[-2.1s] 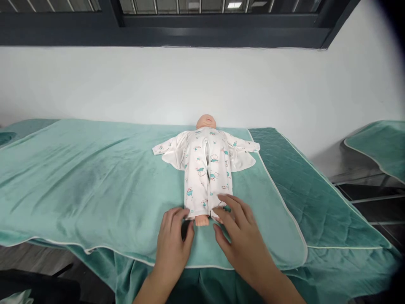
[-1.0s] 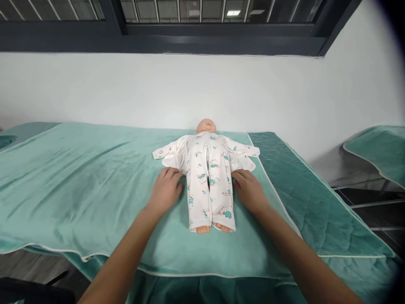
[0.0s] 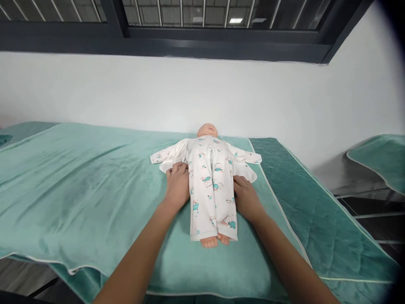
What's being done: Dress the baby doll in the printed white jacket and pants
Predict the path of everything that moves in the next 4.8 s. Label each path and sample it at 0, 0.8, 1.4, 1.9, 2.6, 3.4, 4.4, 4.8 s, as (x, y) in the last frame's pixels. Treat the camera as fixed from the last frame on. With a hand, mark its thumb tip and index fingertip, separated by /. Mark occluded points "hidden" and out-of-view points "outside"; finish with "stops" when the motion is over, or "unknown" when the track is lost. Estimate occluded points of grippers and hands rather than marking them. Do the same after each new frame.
printed white baby jacket: (208, 148) (208, 146) (208, 148) (207, 149) (207, 149) (206, 148) (208, 162) (207, 163)
right hand: (229, 191)/(225, 186) (232, 191)/(227, 196) (231, 193)/(226, 197) (232, 193)/(225, 196) (238, 179)/(235, 179) (235, 150)/(244, 158) (214, 135)/(215, 139) (212, 138)/(215, 142)

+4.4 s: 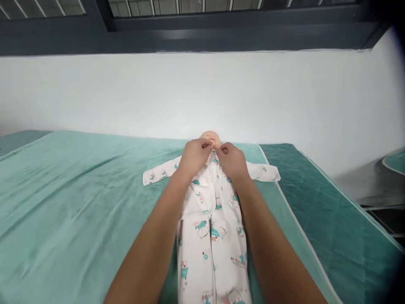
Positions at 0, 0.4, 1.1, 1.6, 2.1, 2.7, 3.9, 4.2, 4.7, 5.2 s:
left hand: (211, 147)/(214, 149) (208, 150)/(209, 152) (211, 149)/(212, 149) (212, 151)/(212, 147) (211, 153)/(210, 146) (210, 156)/(209, 146) (205, 153)/(211, 152) (204, 152)/(213, 151) (204, 152)/(212, 152) (205, 161)/(210, 161)
right hand: (219, 148)/(221, 153) (217, 152)/(221, 157) (216, 150)/(212, 150) (211, 154)/(212, 153) (210, 158)/(212, 152) (216, 155)/(212, 151) (215, 156)/(215, 153) (216, 155)/(214, 153) (218, 154)/(211, 157) (218, 166)/(213, 160)

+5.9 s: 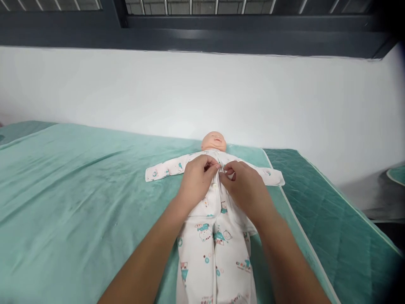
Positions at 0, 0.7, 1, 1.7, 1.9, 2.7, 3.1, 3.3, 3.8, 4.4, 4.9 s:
left hand: (217, 166)/(219, 170) (216, 165)/(217, 169) (217, 167)/(217, 168) (216, 172)/(217, 165) (215, 173)/(217, 164) (207, 171)/(215, 171) (218, 186)/(216, 188) (218, 187)/(215, 191) (221, 184)/(216, 189) (220, 188)/(216, 184) (222, 190)/(217, 184)
right hand: (225, 172)/(225, 175) (222, 168)/(220, 168) (220, 171)/(219, 168) (217, 177)/(218, 169) (216, 178)/(218, 167) (226, 174)/(225, 172) (225, 195)/(232, 199) (230, 192)/(233, 201) (224, 183)/(221, 186) (223, 184)/(221, 194) (222, 183)/(220, 190)

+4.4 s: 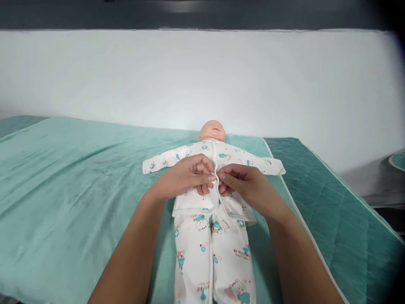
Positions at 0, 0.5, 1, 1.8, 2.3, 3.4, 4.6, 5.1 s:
left hand: (217, 178)/(212, 174) (219, 180)/(214, 174) (216, 180)/(213, 173) (211, 184)/(215, 178) (217, 180)/(208, 188) (206, 160)/(215, 157) (146, 169)/(149, 161) (145, 165)/(146, 155)
right hand: (220, 173)/(218, 184) (218, 172)/(217, 179) (218, 179)/(215, 176) (217, 179)/(219, 177) (217, 175)/(217, 176) (222, 167)/(216, 164) (272, 176)/(272, 168) (281, 178)/(281, 173)

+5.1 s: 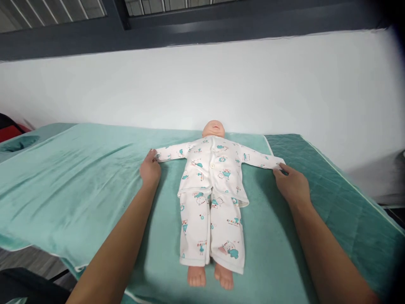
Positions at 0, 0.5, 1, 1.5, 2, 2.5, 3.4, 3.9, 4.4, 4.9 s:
printed white baby pants: (211, 228) (211, 228) (211, 228) (211, 228) (211, 228) (211, 228) (211, 224) (210, 218) (210, 222) (210, 222)
left hand: (156, 159)/(156, 151) (155, 157)/(156, 153) (165, 181)/(168, 176) (182, 197)/(185, 196) (181, 202)/(185, 200) (177, 236)/(178, 233) (192, 287)/(198, 270) (207, 269)/(216, 260) (181, 272)/(184, 262) (191, 164)/(194, 166)
right hand: (276, 169)/(277, 165) (267, 167)/(269, 159) (247, 198)/(244, 187) (227, 191)/(220, 187) (215, 191)/(211, 185) (220, 252)/(211, 242) (245, 283)/(236, 262) (243, 270)/(235, 263) (254, 287)/(250, 277) (239, 160)/(237, 169)

